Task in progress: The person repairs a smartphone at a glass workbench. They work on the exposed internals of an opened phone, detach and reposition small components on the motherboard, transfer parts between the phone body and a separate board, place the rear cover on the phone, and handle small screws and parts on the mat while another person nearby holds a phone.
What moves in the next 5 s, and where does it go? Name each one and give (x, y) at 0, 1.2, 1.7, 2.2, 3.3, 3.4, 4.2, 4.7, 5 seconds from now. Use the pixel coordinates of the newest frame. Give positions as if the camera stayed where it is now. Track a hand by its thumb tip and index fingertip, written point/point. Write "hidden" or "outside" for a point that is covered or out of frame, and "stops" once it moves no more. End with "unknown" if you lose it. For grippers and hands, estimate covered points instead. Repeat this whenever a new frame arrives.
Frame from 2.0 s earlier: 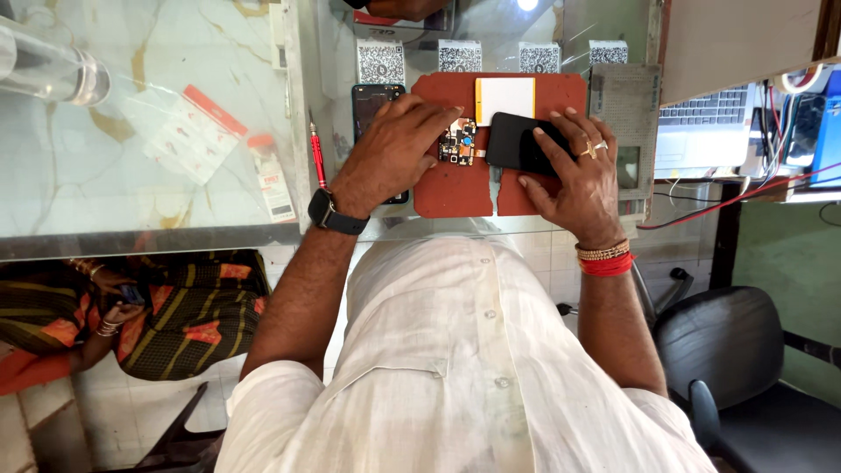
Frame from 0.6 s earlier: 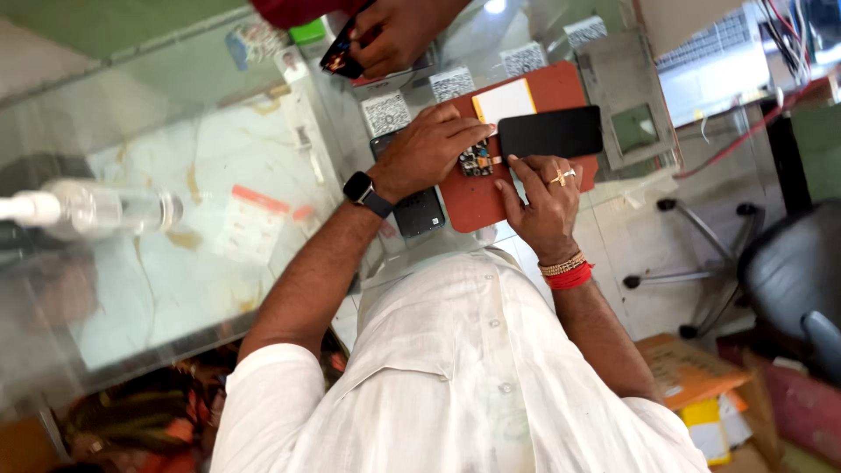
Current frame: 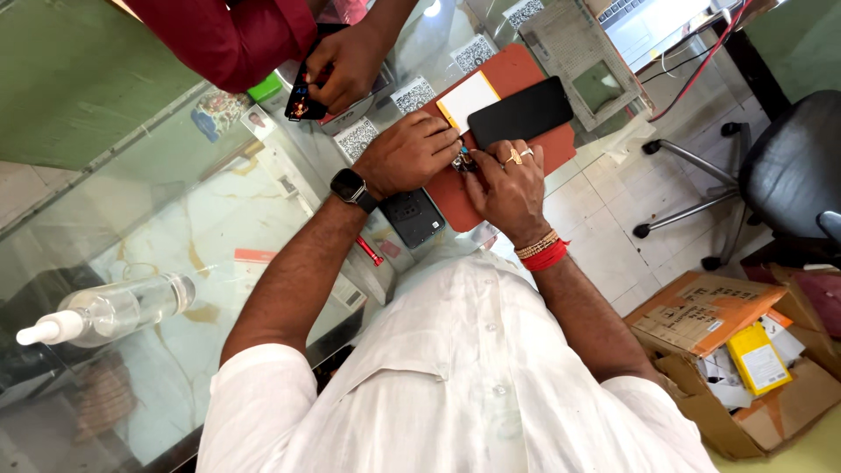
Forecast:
small phone motherboard: (461, 158) (489, 134) (482, 139) (481, 141) (484, 133) (484, 134) (472, 150) stops
left hand: (446, 158)/(457, 143) (479, 132)/(483, 129) (468, 140)/(477, 132) (468, 140)/(477, 133) (475, 133)/(484, 127) (474, 133)/(483, 127) (461, 146)/(473, 147) stops
right hand: (468, 173)/(472, 154) (517, 166)/(523, 167) outside/(506, 454) (519, 389)/(488, 350) (491, 153)/(502, 156) (492, 154)/(502, 157) (483, 161)/(492, 163) stops

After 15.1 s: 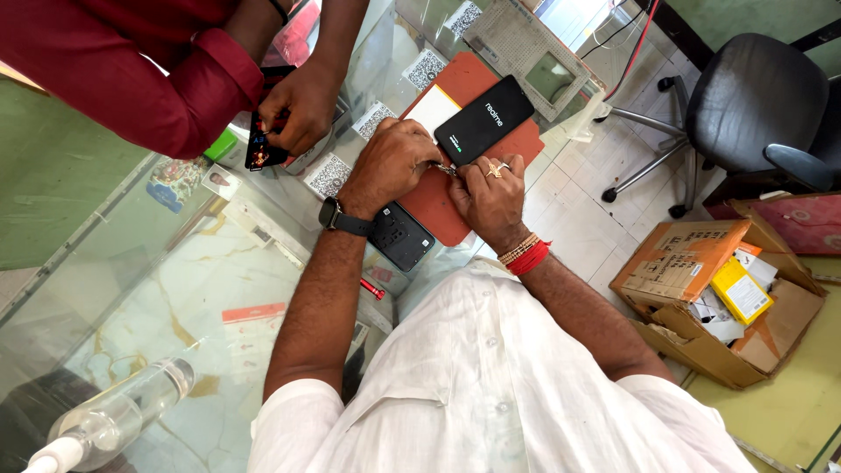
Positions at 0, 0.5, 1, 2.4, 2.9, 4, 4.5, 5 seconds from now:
small phone motherboard: (443, 167) (444, 168) (433, 178) (425, 182) stops
left hand: (427, 160)/(440, 163) (427, 162)/(441, 165) (407, 166)/(427, 168) (287, 177)/(269, 200) (274, 168)/(248, 206) (270, 175)/(247, 214) (264, 179)/(244, 218) (259, 182)/(243, 217)
right hand: (453, 175)/(462, 175) (453, 184)/(465, 178) (536, 230)/(535, 230) (564, 257)/(566, 260) (540, 190)/(558, 209) (478, 206)/(506, 206) stops

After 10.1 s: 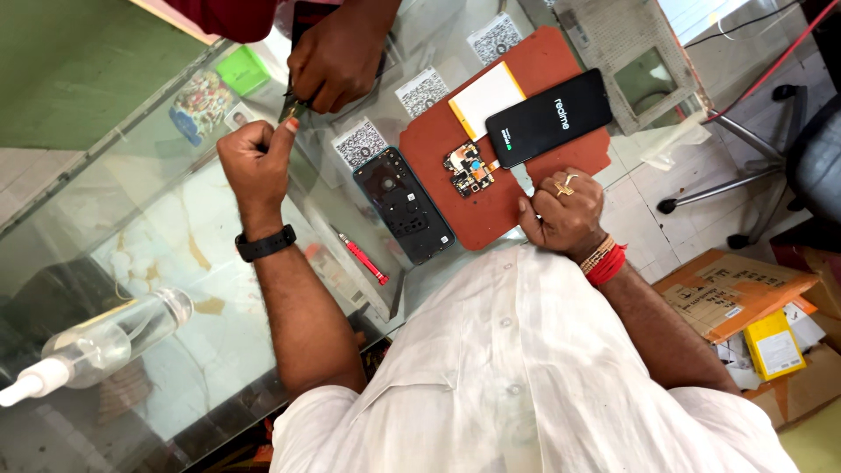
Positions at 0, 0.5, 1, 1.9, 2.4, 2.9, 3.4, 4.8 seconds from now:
left hand: (294, 110)/(264, 152) (296, 110)/(267, 153) (257, 104)/(268, 152) (281, 107)/(287, 100) (290, 105)/(287, 124) (304, 101)/(291, 122) (323, 106)/(296, 124) (319, 103)/(300, 120)
right hand: (525, 196)/(546, 212) (524, 195)/(545, 211) (524, 196)/(546, 212) (524, 193)/(548, 212) (526, 194)/(548, 213) (525, 194)/(547, 211) (484, 201)/(490, 197) (441, 225)/(435, 215)

